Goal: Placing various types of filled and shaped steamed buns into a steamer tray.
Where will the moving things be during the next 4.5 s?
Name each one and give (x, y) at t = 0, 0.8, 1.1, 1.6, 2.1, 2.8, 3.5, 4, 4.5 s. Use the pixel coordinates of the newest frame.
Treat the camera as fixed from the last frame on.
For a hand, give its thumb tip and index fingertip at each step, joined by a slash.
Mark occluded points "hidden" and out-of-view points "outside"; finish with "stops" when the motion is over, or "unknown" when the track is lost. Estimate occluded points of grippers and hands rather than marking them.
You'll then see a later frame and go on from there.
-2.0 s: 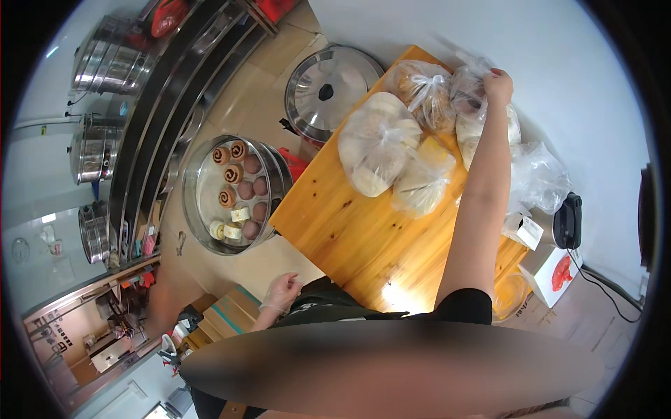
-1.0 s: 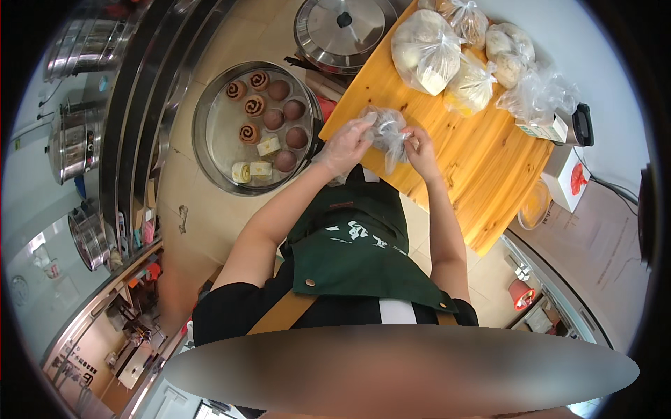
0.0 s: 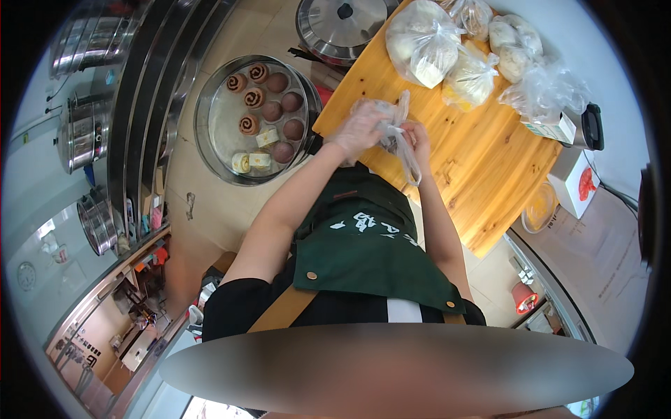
large clear plastic bag: (390, 128) (396, 130) (384, 127) (385, 131) (392, 132) (389, 128) (374, 125) (385, 131) (392, 137)
left hand: (378, 125)/(381, 115) (365, 117)/(364, 115) (374, 131)/(378, 123) (345, 113)/(341, 95) (394, 142)/(379, 112) (409, 154)/(406, 143) (361, 123)/(347, 104) (327, 115)/(329, 114) (349, 111)/(348, 108)
right hand: (402, 134)/(402, 130) (427, 143)/(431, 137) (407, 133)/(424, 131) (424, 147)/(432, 142) (414, 141)/(424, 138) (443, 130)/(434, 133) (412, 139)/(438, 131) (448, 151)/(443, 144) (446, 144)/(458, 143)

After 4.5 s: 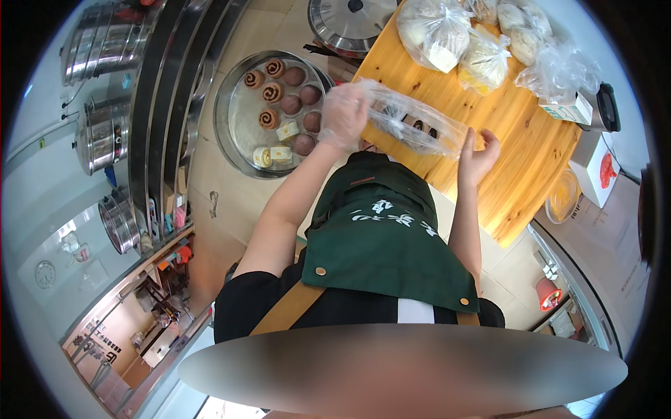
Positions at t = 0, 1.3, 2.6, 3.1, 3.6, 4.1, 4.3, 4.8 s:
large clear plastic bag: (413, 122) (423, 118) (403, 113) stops
small clear plastic bag: hidden (384, 114) (452, 139) (431, 149) (434, 136) (425, 130) (426, 131) (437, 136)
tan bun with dark filling: hidden hidden (446, 148) (429, 162) hidden hidden hidden hidden
left hand: (369, 99)/(368, 95) (376, 105)/(377, 101) (436, 127)/(435, 125) (435, 137)/(436, 131) (430, 133)/(433, 124) (420, 119)/(422, 121) (424, 120)/(425, 122) (437, 129)/(436, 127)
right hand: (468, 132)/(480, 130) (414, 120)/(419, 107) (471, 139)/(483, 130) (442, 131)/(444, 124) (437, 129)/(441, 126) (431, 129)/(438, 125) (432, 131)/(440, 128) (441, 141)/(448, 139)

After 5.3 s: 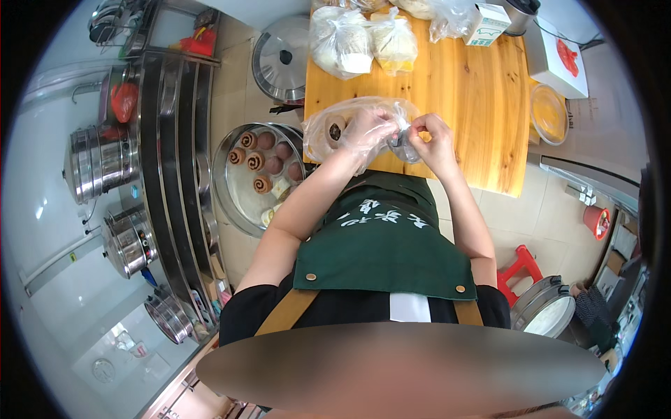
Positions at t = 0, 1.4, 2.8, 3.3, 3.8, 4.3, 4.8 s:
small clear plastic bag: (405, 139) (413, 138) (441, 144) (445, 150) stops
tan bun with dark filling: (407, 150) hidden (440, 148) (441, 156) (449, 146) stops
left hand: (396, 127)/(399, 128) (411, 130)/(409, 134) (449, 149)/(448, 146) (442, 141)/(445, 145) (428, 128)/(433, 128) (431, 124)/(434, 123) (435, 133)/(433, 139)
right hand: (414, 132)/(416, 129) (421, 139)/(424, 139) (452, 137)/(450, 135) (465, 145)/(461, 144) (483, 150)/(479, 153) (451, 161)/(458, 165) (472, 154)/(464, 148)

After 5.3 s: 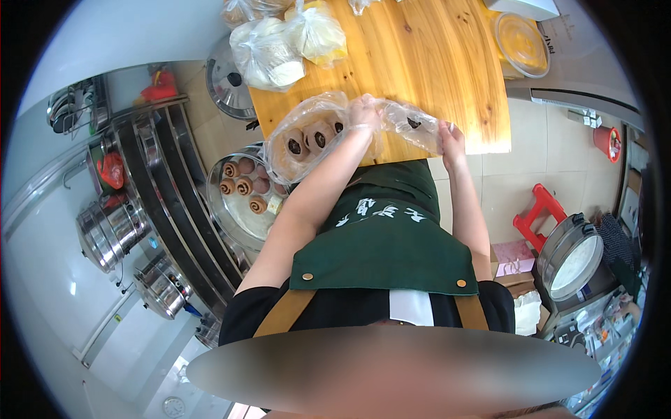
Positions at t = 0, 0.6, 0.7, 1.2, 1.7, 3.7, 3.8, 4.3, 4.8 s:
small clear plastic bag: (411, 125) (414, 125) (414, 129) (411, 129) (400, 138) (292, 179) (298, 179) (308, 178) (313, 183)
tan bun with dark filling: (414, 126) (412, 126) (410, 126) (412, 127) (400, 138) (247, 235) (250, 235) (263, 220) (248, 205)
left hand: (371, 97)/(379, 102) (400, 130)/(391, 121) (393, 113)/(388, 111) (397, 110)/(395, 109) (387, 114)/(386, 117) (251, 231)/(255, 218) (252, 234)/(256, 224) (264, 216)/(269, 213) (247, 202)/(253, 199)
right hand: (438, 123)/(436, 126) (446, 123)/(439, 121) (445, 123)/(438, 122) (438, 122)/(439, 130) (420, 126)/(411, 127) (280, 169)/(282, 176) (283, 168)/(284, 175) (294, 165)/(297, 172) (301, 170)/(304, 176)

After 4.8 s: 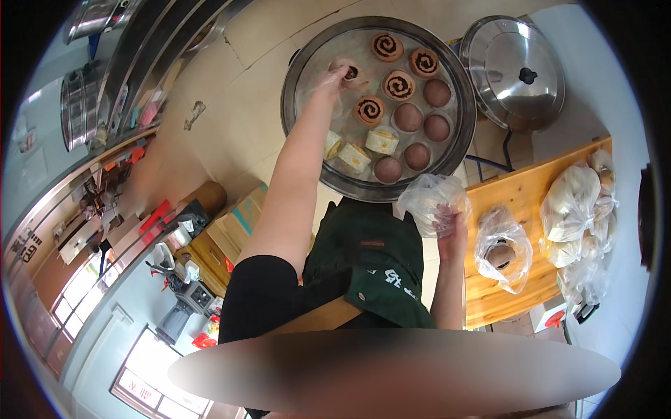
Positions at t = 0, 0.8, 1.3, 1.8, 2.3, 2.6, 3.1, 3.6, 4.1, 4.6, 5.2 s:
small clear plastic bag: (433, 204) (444, 215) (471, 221) (500, 237) (514, 292) (528, 297) (516, 297) (513, 291) stops
tan bun with dark filling: (349, 73) (368, 70) stops
tan bun with dark filling: (501, 244) (501, 244) (501, 244) (501, 244) (501, 244) (501, 244) (496, 232) (498, 234) (500, 247) (455, 248) (336, 113)
left hand: (347, 66)/(345, 66) (389, 95)/(387, 101) (475, 189)/(479, 185) (521, 214)/(520, 207) (488, 299)/(500, 296) (497, 251)/(500, 246) (491, 238)/(488, 222) (491, 252)/(500, 225) (500, 243)/(503, 227) (448, 233)/(461, 218) (344, 113)/(339, 115)
right hand: (464, 214)/(449, 207) (473, 235)/(458, 222) (476, 250)/(476, 254) (488, 268)/(486, 272) (512, 300)/(518, 299) (512, 301)/(516, 302) (510, 295)/(516, 305) (483, 258)/(481, 262) (477, 259)/(475, 260) (452, 254)/(452, 255) (430, 250)/(431, 251)

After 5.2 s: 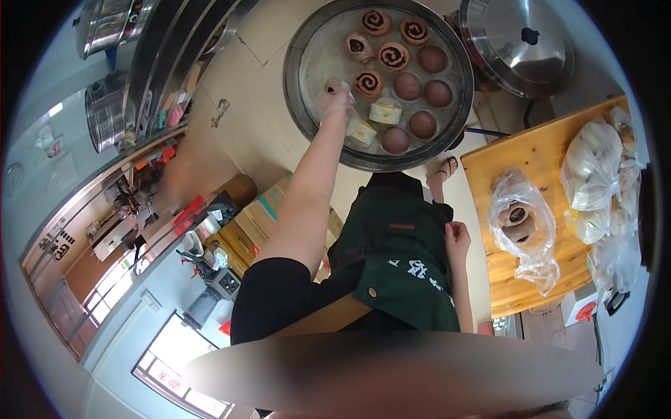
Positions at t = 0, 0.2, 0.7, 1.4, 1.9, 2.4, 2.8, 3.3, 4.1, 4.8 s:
large clear plastic bag: (521, 217) (521, 217) (521, 217) (521, 217) (524, 214) (519, 207) (516, 202) (522, 210) stops
tan bun with dark filling: hidden hidden hidden hidden (523, 202) (506, 181) (508, 182) (528, 249) (330, 70) (386, 88)
left hand: (346, 91)/(342, 94) (340, 90)/(332, 95) (341, 82)/(331, 79) (337, 80)/(329, 74) (506, 202)/(511, 198) (496, 175)/(510, 162) (492, 181)/(511, 157) (498, 238)/(527, 197) (345, 65)/(315, 59) (487, 179)/(490, 169)
right hand: (447, 224)/(449, 225) (445, 223)/(447, 224) (447, 222)/(449, 223) (448, 220)/(451, 219) (495, 234)/(506, 230) (494, 230)/(505, 226) (491, 228)/(504, 221) (504, 243)/(520, 241) (453, 223)/(464, 213) (501, 238)/(519, 233)

